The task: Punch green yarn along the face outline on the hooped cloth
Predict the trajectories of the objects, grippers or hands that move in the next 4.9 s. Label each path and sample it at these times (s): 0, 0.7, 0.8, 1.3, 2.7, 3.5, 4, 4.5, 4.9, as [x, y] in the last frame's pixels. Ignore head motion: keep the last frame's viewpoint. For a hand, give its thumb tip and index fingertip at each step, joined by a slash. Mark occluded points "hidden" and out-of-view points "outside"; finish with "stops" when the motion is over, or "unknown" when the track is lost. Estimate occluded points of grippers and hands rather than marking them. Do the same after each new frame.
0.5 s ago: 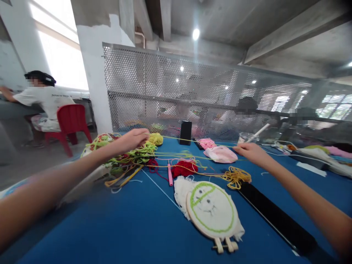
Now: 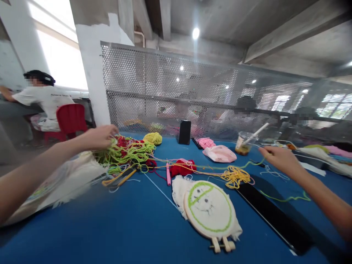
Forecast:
green yarn strand: [242, 166] [193, 148] [181, 148] [183, 161] [134, 186] stops
pink punch needle: [168, 174] [168, 174] [168, 174] [168, 174] [178, 168] [192, 221] hidden hidden hidden
golden yellow yarn bundle: [237, 177] [237, 177] [237, 177] [237, 177] [237, 177] [237, 177] [237, 177] [235, 184] [231, 184]
left hand: [123, 140]/[130, 136] [170, 145]/[165, 154] [136, 143]/[131, 146] [134, 163]/[143, 152] [179, 154]/[181, 155] [196, 229]/[201, 227] [181, 217]/[179, 215] [186, 211]/[187, 214] [184, 206]/[185, 209]
right hand: [258, 150]/[267, 159] [215, 153]/[220, 158] [228, 156]/[230, 163] [223, 155]/[222, 159] [235, 160]/[231, 158] [221, 184]/[218, 182] [261, 145]/[258, 144] [287, 118]/[289, 129] [233, 145]/[237, 151]

